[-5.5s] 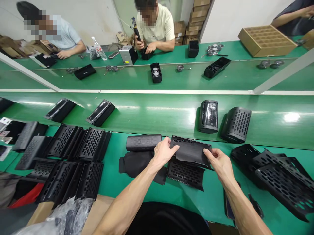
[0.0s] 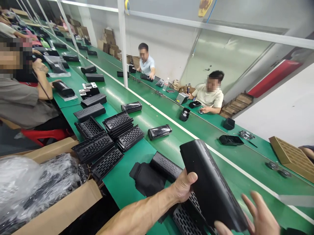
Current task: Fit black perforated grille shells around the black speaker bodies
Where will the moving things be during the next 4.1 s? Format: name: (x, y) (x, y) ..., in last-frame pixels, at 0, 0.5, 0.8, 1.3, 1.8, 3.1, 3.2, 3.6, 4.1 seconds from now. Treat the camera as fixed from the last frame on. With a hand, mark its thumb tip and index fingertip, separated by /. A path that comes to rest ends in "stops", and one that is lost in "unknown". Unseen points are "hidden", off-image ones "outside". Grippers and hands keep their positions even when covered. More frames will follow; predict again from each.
black speaker body: (213, 184) (231, 199) (228, 198) (205, 190) (206, 199) (206, 204) (204, 202) (205, 201) (205, 210)
black perforated grille shell: (192, 186) hidden hidden hidden (196, 213) (198, 216) (196, 213) (199, 217) (202, 217)
left hand: (197, 177)/(209, 168) (200, 177)/(206, 139) (200, 177)/(203, 150) (201, 194)/(195, 154) (196, 191)/(193, 163) (201, 190)/(195, 167) (199, 186)/(193, 168) (199, 187)/(193, 173) (201, 190)/(194, 175)

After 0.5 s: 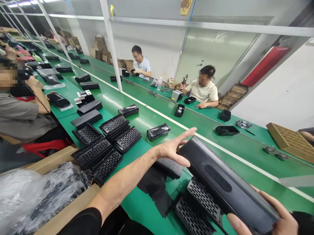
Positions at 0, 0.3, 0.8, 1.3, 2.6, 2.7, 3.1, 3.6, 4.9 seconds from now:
black speaker body: (227, 186) (228, 186) (210, 181) (215, 190) (220, 194) (216, 193) (217, 192) (217, 199) (239, 176)
black perforated grille shell: hidden hidden hidden (206, 204) (212, 206) (208, 205) (211, 207) (214, 206) (247, 180)
left hand: (191, 167)/(195, 131) (190, 167)/(194, 142) (193, 184)/(188, 148) (190, 181)/(187, 156) (196, 181)/(190, 160) (194, 178)/(188, 161) (195, 179)/(189, 166) (197, 181)/(191, 169) (164, 200)/(162, 196)

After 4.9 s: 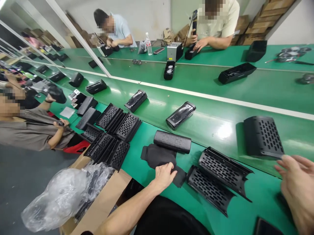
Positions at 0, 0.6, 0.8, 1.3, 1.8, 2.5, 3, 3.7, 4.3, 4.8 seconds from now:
black speaker body: (180, 116) (180, 116) (180, 116) (180, 116) (180, 116) (180, 116) (180, 116) (180, 116) (186, 112) (189, 110)
black perforated grille shell: (224, 170) (224, 170) (224, 170) (224, 170) (252, 169) (285, 208) (281, 234) (217, 159) (157, 121) (141, 111)
black fabric liner: (166, 163) (170, 174) (180, 178) (223, 170) (232, 170) (239, 185) (233, 194) (203, 158) (161, 130) (153, 121)
left hand: (176, 173)/(174, 170) (175, 180)/(173, 184) (177, 180)/(176, 182) (201, 161)/(200, 155) (204, 154)/(204, 153) (200, 154)/(195, 157) (193, 159)/(191, 156) (177, 154)/(194, 146) (150, 131)/(172, 131) (152, 125)/(175, 125)

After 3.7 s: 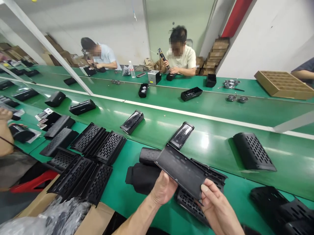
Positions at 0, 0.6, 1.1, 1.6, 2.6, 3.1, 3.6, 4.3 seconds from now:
black speaker body: (181, 136) (177, 132) (175, 129) (172, 154) (181, 158) (213, 192) (226, 162) (206, 182)
black perforated grille shell: (181, 172) (146, 151) (145, 145) (150, 163) (168, 182) hidden hidden (202, 212)
black fabric liner: (181, 172) (149, 156) (151, 149) hidden hidden hidden hidden hidden
left hand: (162, 171)/(176, 160) (135, 149)/(156, 148) (137, 144)/(158, 142) (149, 152)/(178, 141) (157, 152)/(174, 139) (158, 171)/(167, 122) (176, 165)/(192, 155) (173, 191)/(167, 149)

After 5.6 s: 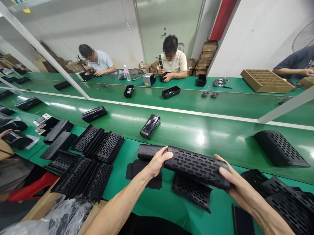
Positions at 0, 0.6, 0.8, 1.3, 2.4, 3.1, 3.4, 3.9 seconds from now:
black speaker body: (197, 164) (198, 146) (204, 134) (211, 136) stops
black perforated grille shell: (197, 168) (198, 145) (205, 130) (217, 134) stops
black perforated grille shell: (201, 172) (201, 172) (201, 172) (201, 172) (201, 165) (196, 170) (193, 173) (190, 175)
black fabric liner: (141, 174) (141, 174) (141, 174) (145, 172) (199, 171) (196, 170) (193, 173) (190, 175)
left hand: (173, 154)/(174, 147) (178, 139)/(173, 130) (164, 144)/(163, 146) (158, 182)/(157, 187) (185, 163)/(183, 165) (178, 159)/(176, 162) (174, 162)/(171, 163) (171, 163)/(168, 162)
right hand: (219, 165)/(214, 156) (213, 156)/(212, 147) (214, 139)/(214, 136) (216, 146)/(221, 142) (213, 174)/(217, 178) (213, 172)/(215, 169) (212, 175)/(214, 171) (211, 175)/(213, 172)

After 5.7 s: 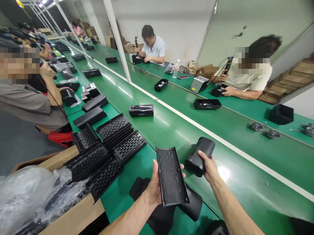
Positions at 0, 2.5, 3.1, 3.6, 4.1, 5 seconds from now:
black speaker body: (200, 157) hidden hidden outside outside outside
black perforated grille shell: (172, 176) hidden outside outside outside outside
left hand: (154, 159)/(182, 167) outside/(254, 232) outside/(236, 229) outside/(220, 212) outside/(216, 220) outside/(222, 234)

